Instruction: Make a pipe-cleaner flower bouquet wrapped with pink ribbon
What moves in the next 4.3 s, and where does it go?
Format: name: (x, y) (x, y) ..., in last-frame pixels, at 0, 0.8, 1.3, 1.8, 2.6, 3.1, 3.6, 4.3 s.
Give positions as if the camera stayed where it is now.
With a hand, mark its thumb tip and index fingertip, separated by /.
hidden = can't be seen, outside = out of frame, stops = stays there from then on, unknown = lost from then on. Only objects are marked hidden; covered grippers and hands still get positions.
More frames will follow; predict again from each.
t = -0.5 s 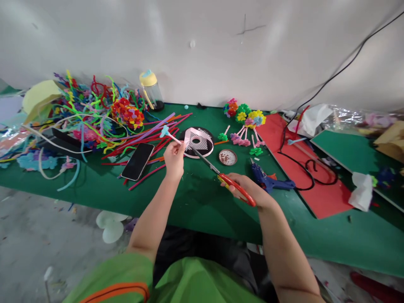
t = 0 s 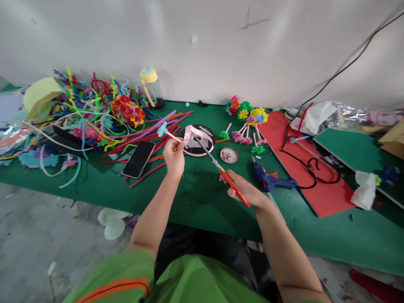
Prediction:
light blue pipe-cleaner flower with pink stem: (165, 131) (214, 151) (192, 137) (168, 134) (178, 134) (179, 134) (176, 133) (200, 138)
large scissors with red and yellow handles: (222, 172) (257, 161) (233, 164) (225, 171) (224, 175) (222, 175) (223, 173) (219, 183)
pink ribbon: (194, 137) (228, 152) (213, 145) (201, 140) (207, 140) (206, 141) (206, 144) (206, 144)
left hand: (185, 140)/(182, 140) (225, 169)/(219, 168) (206, 152)/(202, 152) (188, 141)/(184, 143) (197, 146)/(192, 147) (197, 146)/(193, 147) (194, 145)/(190, 145) (208, 157)/(206, 156)
right hand: (225, 190)/(223, 183) (228, 166)/(239, 167) (224, 167)/(234, 172) (225, 180)/(237, 186) (224, 182)/(235, 188) (224, 182)/(235, 189) (222, 182)/(234, 187) (241, 171)/(236, 169)

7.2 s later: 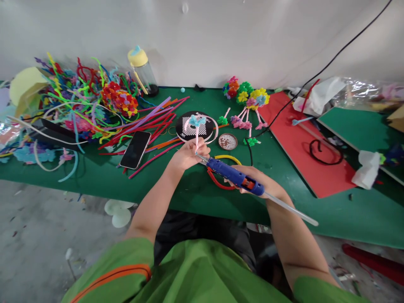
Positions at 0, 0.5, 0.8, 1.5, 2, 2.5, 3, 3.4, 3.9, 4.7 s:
blue hot glue gun: (235, 176) (233, 171) (233, 169) (232, 168) (233, 167) stops
right hand: (237, 191)/(226, 179) (240, 190)/(230, 182) (241, 187)/(231, 183) (240, 186)/(230, 181) stops

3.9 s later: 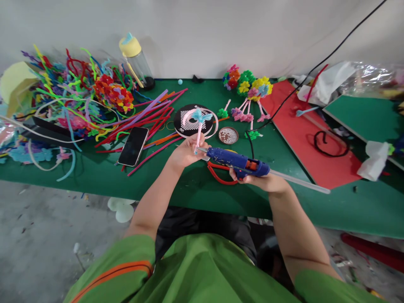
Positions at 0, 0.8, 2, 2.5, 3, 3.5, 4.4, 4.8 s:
light blue pipe-cleaner flower with pink stem: (201, 120) (201, 119) (199, 119) (183, 115) (190, 117) (191, 120) (183, 120) (177, 119)
large scissors with red and yellow handles: (216, 167) (216, 167) (216, 167) (216, 167) (216, 167) (216, 167) (213, 158) (246, 144)
blue hot glue gun: (237, 162) (237, 161) (234, 163) (254, 153) (266, 137) (277, 144) (284, 149) (284, 149)
left hand: (198, 143)/(196, 146) (197, 144)/(197, 146) (202, 144)/(198, 144) (199, 128)/(193, 131) (206, 136)/(201, 138) (209, 139)/(204, 141) (206, 139)/(199, 141) (203, 138)/(195, 138)
right hand: (242, 180)/(233, 177) (243, 180)/(234, 177) (243, 182)/(233, 179) (250, 170)/(244, 155) (270, 148)/(278, 134) (281, 156)/(288, 145) (221, 165)/(220, 157) (228, 159)/(237, 152)

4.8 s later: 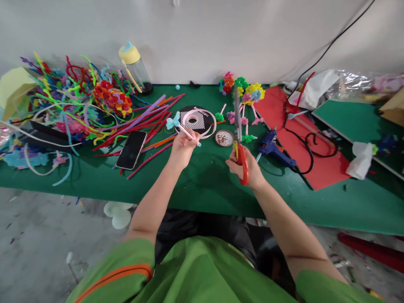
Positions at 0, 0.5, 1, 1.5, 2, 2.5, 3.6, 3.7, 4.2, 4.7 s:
light blue pipe-cleaner flower with pink stem: (175, 123) (200, 143) (201, 145) (200, 147) (202, 146) (203, 153) (185, 141) (183, 139) (182, 138) (182, 143)
large scissors with red and yellow handles: (239, 145) (259, 154) (266, 153) (262, 161) (262, 166) (272, 153) (244, 154) (239, 154) (237, 151) (234, 151)
left hand: (200, 141)/(193, 141) (224, 155)/(216, 156) (223, 155)/(220, 155) (225, 154)/(219, 154) (223, 154)/(219, 153) (225, 157)/(220, 156) (210, 144)/(204, 142) (209, 144)/(203, 141) stops
right hand: (224, 161)/(233, 154) (217, 160)/(237, 158) (223, 155)/(241, 157) (224, 155)/(232, 160) (222, 157)/(230, 160) (228, 154)/(245, 157) (246, 153)/(249, 155) (246, 153)/(246, 154) (247, 150)/(246, 152) (242, 154)/(241, 154)

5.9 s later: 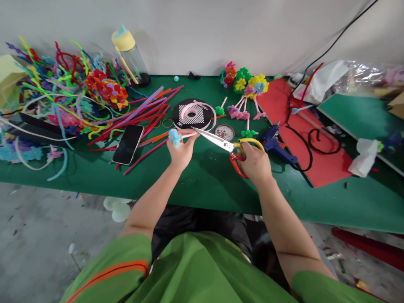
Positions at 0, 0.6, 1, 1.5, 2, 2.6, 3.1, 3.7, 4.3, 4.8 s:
light blue pipe-cleaner flower with pink stem: (177, 137) (182, 143) (177, 136) (175, 134) (193, 155) (184, 146) (171, 134) (172, 131) (191, 125) (205, 138)
large scissors with red and yellow handles: (232, 147) (230, 148) (233, 146) (230, 148) (231, 145) (229, 149) (223, 150) (218, 154) (215, 159) (214, 161)
left hand: (201, 134)/(195, 133) (201, 136)/(198, 136) (201, 133)/(195, 132) (199, 131)/(194, 131) (209, 141)/(206, 140) (203, 137)/(200, 136) (195, 129)/(192, 129) (198, 130)/(192, 131) (203, 134)/(205, 134) (204, 140)/(210, 137)
right hand: (240, 152)/(238, 152) (237, 153)/(236, 152) (237, 151)/(237, 149) (236, 154)/(235, 151) (234, 154)/(235, 150) (232, 153)/(233, 149) (229, 157)/(232, 149) (230, 162)/(228, 151) (224, 164)/(222, 154) (225, 167)/(221, 156)

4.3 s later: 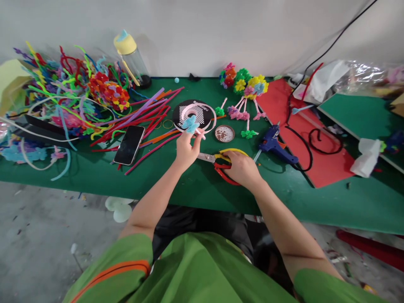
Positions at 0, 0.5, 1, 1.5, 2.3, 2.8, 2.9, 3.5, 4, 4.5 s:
light blue pipe-cleaner flower with pink stem: (191, 125) (205, 138) (213, 143) (220, 153) (223, 161) (221, 153) (222, 155) (222, 163) (221, 153) (223, 162)
left hand: (202, 135)/(204, 135) (204, 140)/(209, 137) (204, 144)/(212, 140) (214, 151)/(220, 150) (217, 156)/(222, 164) (215, 151)/(218, 152) (215, 152)/(219, 154) (216, 157)/(220, 165) (216, 151)/(219, 156) (218, 156)/(218, 165)
right hand: (224, 165)/(223, 154) (225, 167)/(221, 156) (221, 161)/(220, 156) (223, 158)/(222, 158) (226, 163)/(231, 168) (227, 157)/(226, 159) (226, 156)/(226, 159) (225, 161)/(227, 164) (226, 159)/(226, 159) (223, 164)/(227, 168)

